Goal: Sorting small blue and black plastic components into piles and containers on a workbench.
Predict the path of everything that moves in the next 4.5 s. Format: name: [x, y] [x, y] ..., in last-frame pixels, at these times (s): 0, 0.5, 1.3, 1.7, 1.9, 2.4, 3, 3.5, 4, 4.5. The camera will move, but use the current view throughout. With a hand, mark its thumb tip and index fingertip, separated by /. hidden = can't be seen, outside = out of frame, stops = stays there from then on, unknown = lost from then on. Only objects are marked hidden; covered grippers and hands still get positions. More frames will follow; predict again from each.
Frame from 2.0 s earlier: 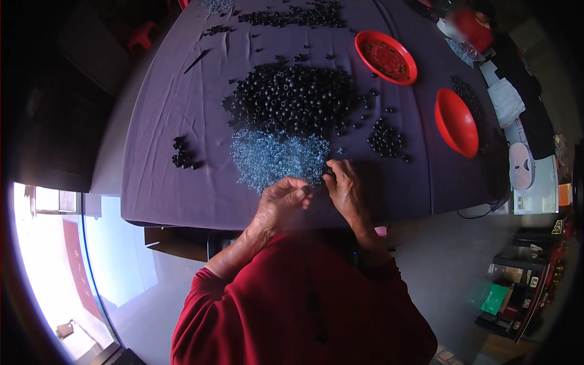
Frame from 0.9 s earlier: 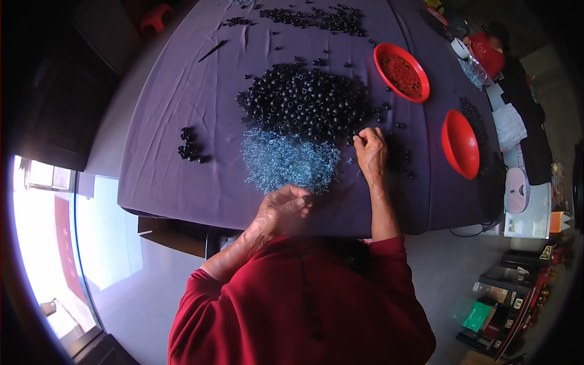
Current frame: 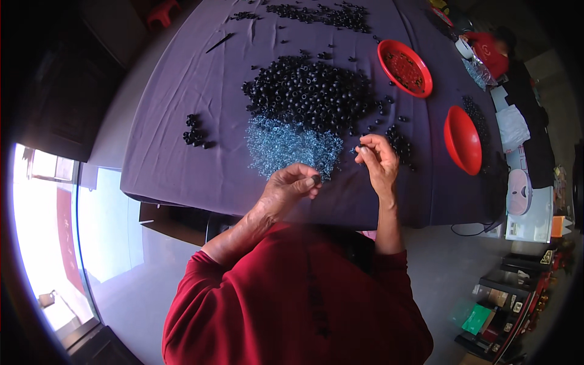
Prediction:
large black plastic bead: [316, 180] [316, 177] [312, 176] [312, 177] [314, 178] hidden hidden hidden hidden [227, 129]
small black plastic plug: [360, 147] [347, 164] [321, 172] [316, 177] hidden hidden hidden hidden hidden hidden
left hand: [311, 179]/[315, 177] [313, 176]/[317, 173] [312, 177]/[314, 172] [311, 178]/[314, 175] [309, 177]/[315, 177] [308, 181]/[314, 183] [248, 152]/[245, 148] [220, 118]/[215, 110] [243, 111]/[240, 109] [289, 169]/[297, 164]
right hand: [363, 147]/[361, 141] [348, 165]/[346, 156] [324, 175]/[325, 168] [322, 179]/[319, 172] [318, 188]/[318, 172] [315, 186]/[318, 177] [349, 156]/[352, 144] [364, 139]/[364, 132] [368, 138]/[367, 130] [340, 170]/[341, 168]

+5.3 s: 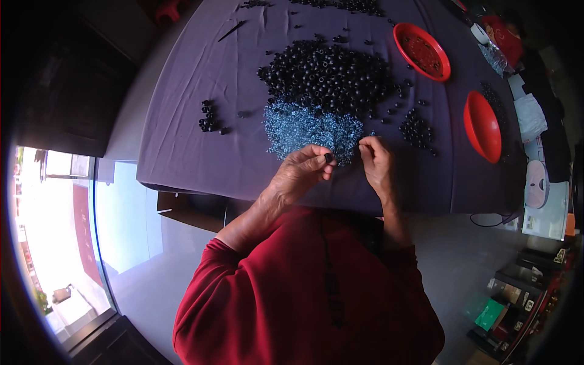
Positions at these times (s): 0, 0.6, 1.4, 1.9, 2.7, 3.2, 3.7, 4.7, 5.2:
large black plastic bead: [328, 158] [338, 165] [336, 159] [330, 161] [331, 168] [342, 164] [345, 159] [346, 163] [343, 168]
small black plastic plug: hidden hidden hidden hidden [371, 109] [380, 150] [369, 154] [348, 163] hidden
small translucent blue plastic piece: [360, 144] [340, 162] hidden hidden hidden hidden hidden hidden hidden
left hand: [322, 156]/[330, 154] [336, 167]/[339, 164] [335, 162]/[336, 160] [328, 162]/[328, 160] [329, 169]/[329, 167] [340, 166]/[341, 163] [340, 162]/[343, 157] [339, 163]/[345, 161] [341, 171]/[343, 170]
right hand: [361, 147]/[363, 144] [342, 164]/[344, 159] [341, 166]/[342, 159] [373, 114]/[374, 109] [372, 113]/[374, 108] [382, 155]/[385, 145] [369, 157]/[368, 148] [351, 167]/[349, 155] [345, 169]/[348, 160]

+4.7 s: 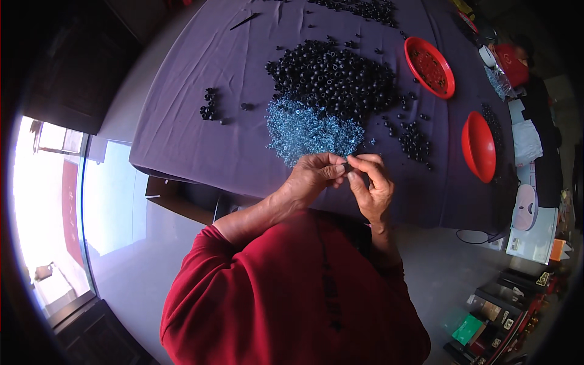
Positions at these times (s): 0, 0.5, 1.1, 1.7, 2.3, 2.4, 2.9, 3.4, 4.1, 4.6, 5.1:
large black plastic bead: [347, 168] [342, 172] [345, 183] [347, 182] [345, 181] [346, 184] [335, 177] hidden hidden hidden hidden
left hand: [340, 166]/[345, 165] [340, 174]/[342, 174] [342, 187]/[346, 182] [344, 185]/[347, 181] [342, 186]/[345, 185] [343, 187]/[346, 186] [334, 179]/[335, 178] [211, 114]/[208, 109] [237, 109]/[244, 103] [270, 98]/[272, 95] [311, 135]/[321, 129]
right hand: [352, 172]/[352, 160] [343, 174]/[349, 165] [339, 188]/[347, 176] [353, 184]/[356, 177] [341, 187]/[351, 176] [342, 185]/[352, 178] [330, 184]/[340, 171] [370, 156]/[373, 156] [379, 158]/[382, 151] [378, 155]/[379, 150] [369, 160]/[371, 152]

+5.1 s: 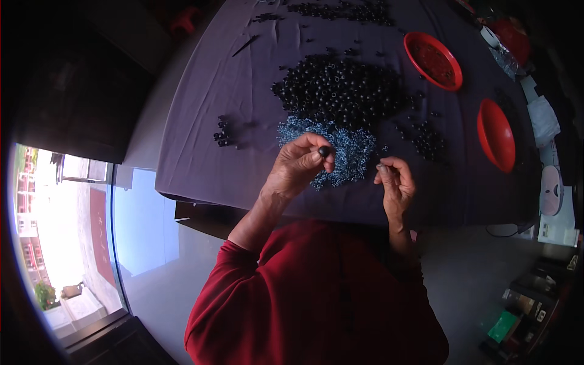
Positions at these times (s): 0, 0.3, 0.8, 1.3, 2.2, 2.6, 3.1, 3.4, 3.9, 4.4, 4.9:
large black plastic bead: [324, 151] [335, 160] [343, 183] [345, 230] [341, 207] [341, 200] [342, 168] [349, 166] stops
small black plastic plug: hidden hidden hidden hidden hidden hidden [384, 127] [355, 165] [353, 165] [356, 168] [356, 170]
small translucent blue plastic piece: [380, 164] [361, 172] [347, 183] hidden hidden hidden hidden hidden hidden hidden hidden
left hand: [318, 152]/[327, 145] [329, 162]/[337, 155] [340, 186]/[343, 180] [344, 232]/[348, 228] [337, 205]/[343, 201] [338, 201]/[344, 198] [339, 169]/[343, 163] [346, 168]/[348, 163] [347, 169]/[348, 165] stops
right hand: [381, 167]/[383, 160] [364, 176]/[367, 169] [351, 186]/[354, 183] [346, 239]/[354, 225] [403, 149]/[404, 148] [404, 126]/[405, 123] [386, 128]/[385, 125] [359, 164]/[360, 160] [353, 169]/[359, 165] [359, 173]/[361, 166] [360, 173]/[362, 166]

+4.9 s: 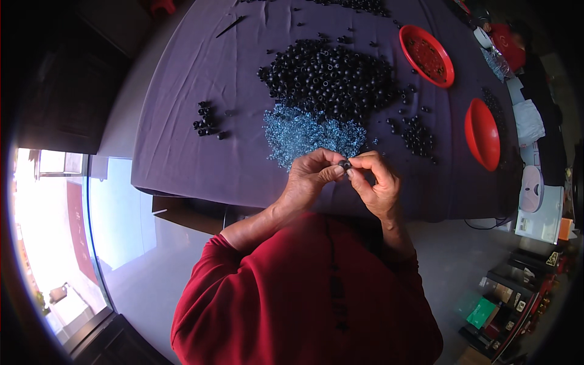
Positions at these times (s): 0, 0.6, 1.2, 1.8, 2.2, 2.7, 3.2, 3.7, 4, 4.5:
large black plastic bead: hidden hidden hidden hidden hidden hidden [302, 113] [318, 147] [317, 149] [326, 159]
left hand: [341, 167]/[343, 162] [339, 166]/[342, 161] [335, 170]/[339, 169] [258, 136]/[256, 130] [216, 121]/[211, 109] [277, 92]/[278, 84] [293, 110]/[304, 107] [314, 153]/[322, 140] [314, 156]/[317, 141] [325, 162]/[326, 153]
right hand: [352, 169]/[355, 162] [350, 168]/[355, 163] [340, 170]/[346, 167] [379, 154]/[385, 147] [383, 158]/[386, 155] [383, 155]/[385, 153] [390, 156]/[391, 151] [388, 158]/[390, 152] [383, 160]/[382, 154] [357, 169]/[359, 162]

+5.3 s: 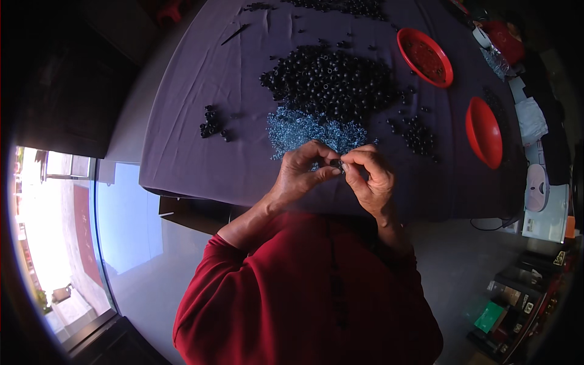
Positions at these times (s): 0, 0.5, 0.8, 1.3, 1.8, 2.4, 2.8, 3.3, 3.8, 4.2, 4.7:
large black plastic bead: [335, 163] [339, 164] [337, 164] [336, 165] [333, 156] [346, 161] [354, 165] [352, 165] [344, 162] [345, 166] [329, 161]
small black plastic plug: hidden hidden hidden hidden hidden [382, 143] [380, 157] [359, 163] [349, 164] hidden hidden
left hand: [336, 173]/[337, 160] [340, 172]/[341, 160] [335, 168]/[336, 161] [335, 165]/[335, 162] [332, 159]/[333, 154] [345, 165]/[347, 157] [353, 170]/[354, 162] [350, 171]/[349, 162] [344, 167]/[343, 161] [341, 171]/[343, 166] [326, 164]/[326, 159]
right hand: [348, 163]/[347, 158] [349, 164]/[347, 159] [345, 172]/[341, 162] [345, 185]/[341, 162] [378, 115]/[379, 111] [384, 146]/[387, 139] [381, 159]/[381, 150] [362, 167]/[364, 160] [353, 168]/[353, 158] [344, 169]/[350, 160] [338, 163]/[345, 150]

